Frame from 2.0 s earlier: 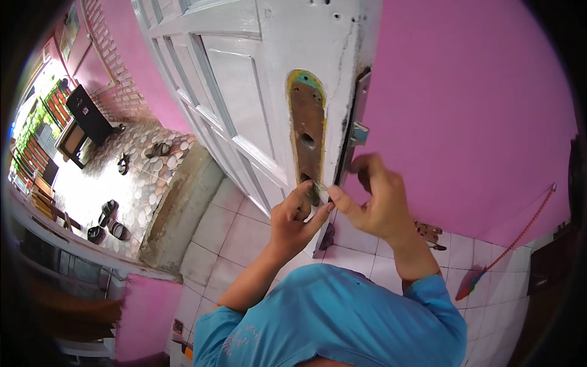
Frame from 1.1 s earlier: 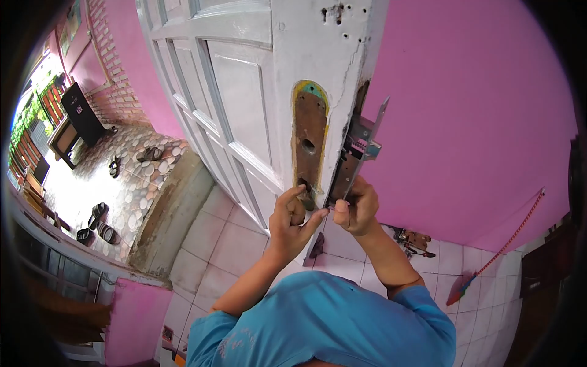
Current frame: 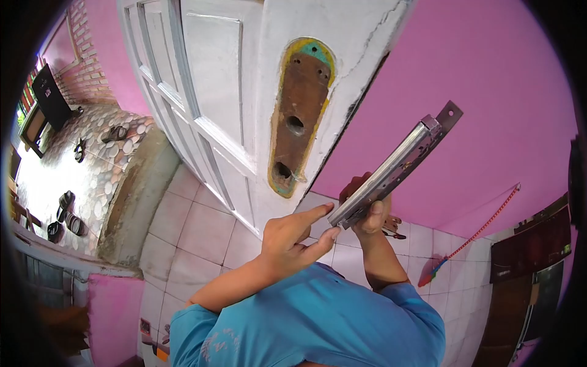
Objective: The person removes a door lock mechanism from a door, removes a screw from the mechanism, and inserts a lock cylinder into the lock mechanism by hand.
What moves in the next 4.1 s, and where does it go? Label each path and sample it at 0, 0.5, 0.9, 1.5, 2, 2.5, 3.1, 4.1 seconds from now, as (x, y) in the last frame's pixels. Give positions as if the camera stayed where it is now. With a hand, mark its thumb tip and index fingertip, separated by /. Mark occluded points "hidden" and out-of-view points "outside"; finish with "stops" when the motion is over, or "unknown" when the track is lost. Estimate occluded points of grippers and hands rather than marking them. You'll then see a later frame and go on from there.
metal mortise lock body: (390, 172) (397, 175) (398, 170) (375, 180) (371, 171) (375, 167) (378, 172) (380, 180)
brass lock cylinder: hidden hidden hidden hidden hidden (356, 208) (338, 216) (346, 220)
left hand: (333, 228)/(328, 206) (356, 230)/(351, 215) (365, 218)/(357, 222) (345, 212)/(352, 218) (338, 206)/(351, 210) (356, 202)/(355, 204) (356, 214)/(350, 210) (364, 221)/(362, 207)
right hand: (371, 204)/(361, 184) (394, 208)/(382, 176) (410, 212)/(397, 199) (384, 218)/(385, 215) (383, 205)/(378, 210) (385, 192)/(377, 197) (394, 189)/(374, 185) (391, 193)/(369, 178)

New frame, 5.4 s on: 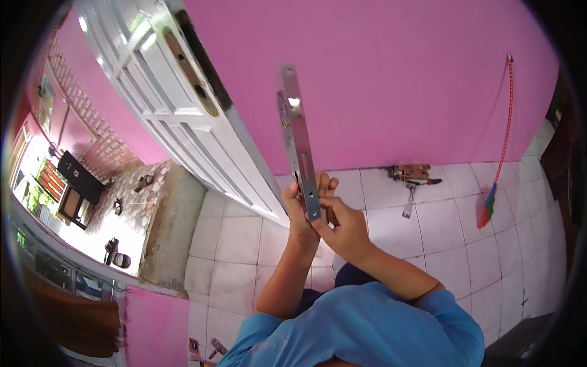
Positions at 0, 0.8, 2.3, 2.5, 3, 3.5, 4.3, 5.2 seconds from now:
metal mortise lock body: (298, 147) (281, 144) (274, 145) (277, 147) (275, 145) (295, 151) (320, 178) (306, 199)
long silver screw: hidden hidden (306, 182) (309, 183) (317, 176) (327, 154) hidden (330, 218)
left hand: (297, 179)/(312, 191) (281, 177)/(292, 189) (272, 183)/(282, 165) (273, 183)/(283, 166) (281, 188)/(286, 171) (311, 198)/(305, 188) (287, 171)/(298, 155) (294, 175)/(310, 170)
right hand: (313, 218)/(321, 202) (304, 202)/(311, 195) (314, 182)/(321, 187) (314, 181)/(322, 184) (324, 172)/(326, 178) (337, 152)/(328, 163) (320, 178)/(309, 182) (333, 216)/(335, 218)

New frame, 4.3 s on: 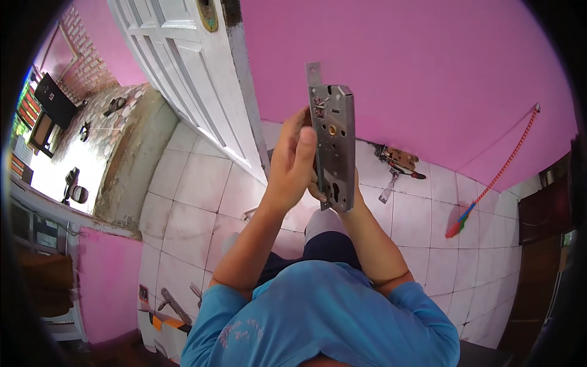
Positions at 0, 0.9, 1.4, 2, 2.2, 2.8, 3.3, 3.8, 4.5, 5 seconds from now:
metal mortise lock body: (334, 147) (302, 165) (304, 169) (306, 182) (304, 183) (299, 185) (295, 183) (310, 174) (302, 180) (296, 180)
long silver screw: hidden (322, 193) (334, 191) (330, 191) (330, 189) (336, 187) (325, 190) (341, 180) (345, 199) (347, 211)
brass lock cylinder: hidden hidden hidden hidden hidden hidden hidden hidden (360, 201) (352, 217)
left hand: (298, 128)/(313, 109) (296, 132)/(316, 130) (297, 135)/(323, 134) (305, 153)/(326, 153) (305, 153)/(325, 155) (302, 157)/(318, 156) (285, 159)/(304, 148) (297, 155)/(328, 160) (290, 168)/(306, 174) (304, 168)/(297, 175)
right hand: (330, 146)/(314, 146) (328, 193)/(327, 195) (339, 195)/(332, 201) (337, 191)/(331, 197) (336, 191)/(331, 196) (347, 182)/(342, 187) (334, 184)/(329, 192) (353, 177)/(345, 181) (366, 190)/(362, 196) (354, 202)/(352, 208)

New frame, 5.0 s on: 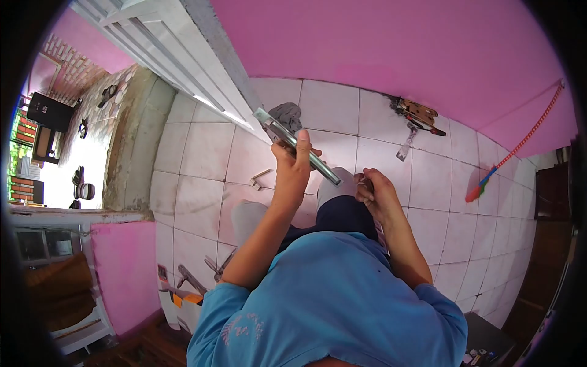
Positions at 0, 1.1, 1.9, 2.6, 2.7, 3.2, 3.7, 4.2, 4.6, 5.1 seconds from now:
metal mortise lock body: (295, 147) (296, 156) (281, 155) (274, 154) (274, 154) (283, 152) (286, 160) (296, 162) (297, 165) (287, 158)
long silver screw: (360, 179) (353, 177) (338, 176) (332, 179) (332, 180) (350, 165) hidden hidden hidden hidden
brass lock cylinder: (366, 186) hidden (358, 181) (352, 185) (352, 185) hidden hidden hidden hidden hidden
left hand: (303, 133)/(298, 140) (288, 141)/(292, 150) (283, 138)/(282, 151) (283, 139)/(277, 152) (283, 139)/(276, 151) (287, 136)/(282, 148) (260, 149)/(300, 137) (271, 160)/(309, 147) (273, 170)/(313, 153) (242, 144)/(306, 126)
right hand: (368, 169)/(367, 176) (358, 175)/(355, 177) (347, 178)/(346, 177) (339, 182)/(338, 181) (340, 183)/(338, 182) (358, 171)/(352, 169) (343, 178)/(327, 193) (333, 184)/(316, 185) (330, 186)/(314, 178) (322, 198)/(322, 205)

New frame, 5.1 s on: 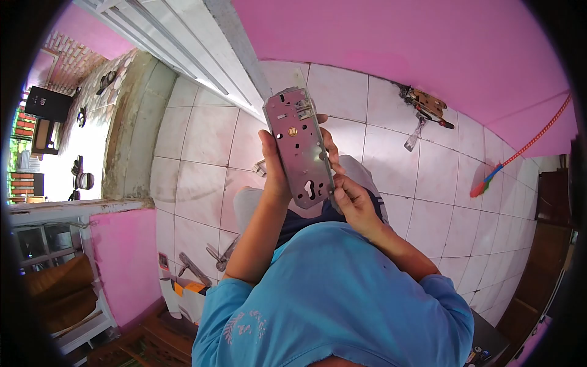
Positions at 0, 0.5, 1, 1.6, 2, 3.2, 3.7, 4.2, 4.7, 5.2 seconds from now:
metal mortise lock body: (300, 148) (304, 145) (306, 144) (301, 143) (290, 145) (196, 160) (237, 155) (268, 145) (261, 147) (258, 146)
long silver screw: hidden hidden hidden hidden hidden (272, 165) (292, 181) (316, 153) (307, 186) (295, 191)
brass lock cylinder: hidden hidden hidden hidden hidden (290, 174) (319, 191) (332, 187) (347, 183) (336, 190)
left hand: (252, 132)/(323, 113) (260, 125)/(328, 114) (262, 125)/(322, 117) (262, 125)/(318, 119) (250, 128)/(309, 119) (167, 157)/(205, 128) (204, 147)/(243, 114) (245, 127)/(281, 104) (244, 126)/(268, 108) (229, 129)/(265, 108)
right hand: (335, 191)/(335, 197) (338, 191)/(337, 195) (341, 187)/(338, 192) (338, 185)/(336, 194) (329, 188)/(329, 198) (279, 175)/(275, 170) (306, 194)/(296, 189) (329, 163)/(320, 158) (325, 188)/(316, 181) (310, 194)/(303, 183)

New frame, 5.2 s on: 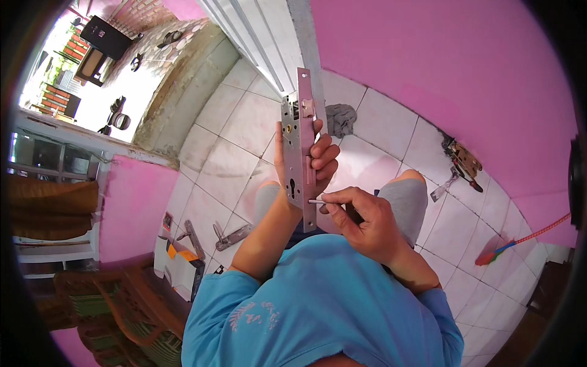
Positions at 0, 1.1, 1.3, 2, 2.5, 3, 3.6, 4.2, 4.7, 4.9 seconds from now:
metal mortise lock body: (299, 151) (294, 151) (294, 149) (294, 143) (294, 145) (301, 149) (303, 154) (302, 152) (309, 160) (306, 160)
long silver screw: (318, 202) (324, 193) (324, 192) (327, 187) (326, 189) (333, 191) (333, 192) (332, 193) (325, 197) (313, 201)
brass lock cylinder: (354, 214) (345, 211) (346, 207) (352, 197) (349, 199) (350, 203) (349, 206) (352, 206) (338, 207) (327, 209)
left hand: (277, 126)/(317, 119) (264, 126)/(315, 118) (264, 125)/(313, 116) (253, 120)/(318, 112) (255, 119)/(317, 114) (259, 121)/(316, 119) (269, 132)/(312, 135) (269, 138)/(308, 144) (284, 155)/(314, 148) (286, 142)/(311, 161)
right hand: (331, 210)/(328, 198) (325, 204)/(331, 197) (328, 202)/(331, 194) (330, 194)/(333, 185) (332, 195)/(335, 188) (334, 198)/(335, 193) (335, 199)/(331, 194) (334, 199)/(327, 185) (323, 204)/(321, 193) (313, 204)/(311, 196)

